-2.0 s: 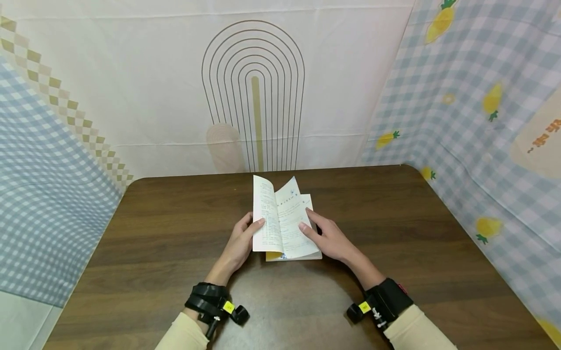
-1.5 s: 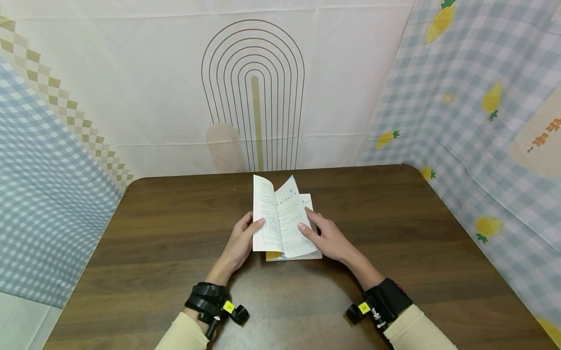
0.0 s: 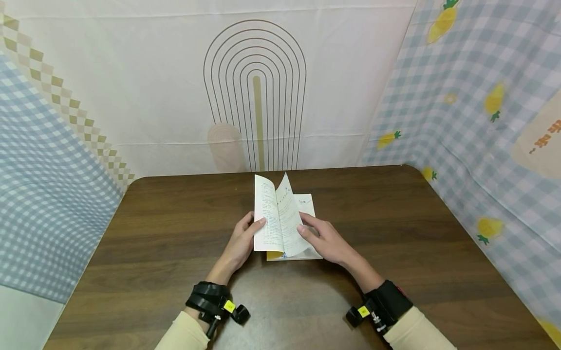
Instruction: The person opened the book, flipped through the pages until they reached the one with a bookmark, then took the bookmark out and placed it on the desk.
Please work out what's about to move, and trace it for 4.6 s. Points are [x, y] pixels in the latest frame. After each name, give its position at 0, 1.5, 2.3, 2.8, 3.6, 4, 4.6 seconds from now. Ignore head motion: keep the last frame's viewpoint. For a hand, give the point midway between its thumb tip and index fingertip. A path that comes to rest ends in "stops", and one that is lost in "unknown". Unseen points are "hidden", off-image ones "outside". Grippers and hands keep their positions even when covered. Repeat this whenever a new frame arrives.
right hand: [297, 219] [287, 229] [284, 233] [283, 235] [281, 237] stops

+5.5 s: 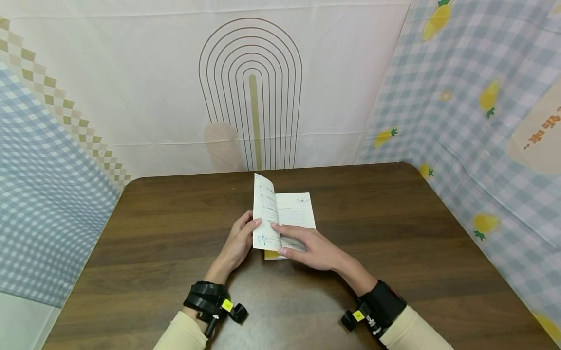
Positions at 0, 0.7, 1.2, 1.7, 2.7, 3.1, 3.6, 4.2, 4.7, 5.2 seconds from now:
right hand: [278, 237] [279, 237] [279, 234] [290, 226] [307, 220] unknown

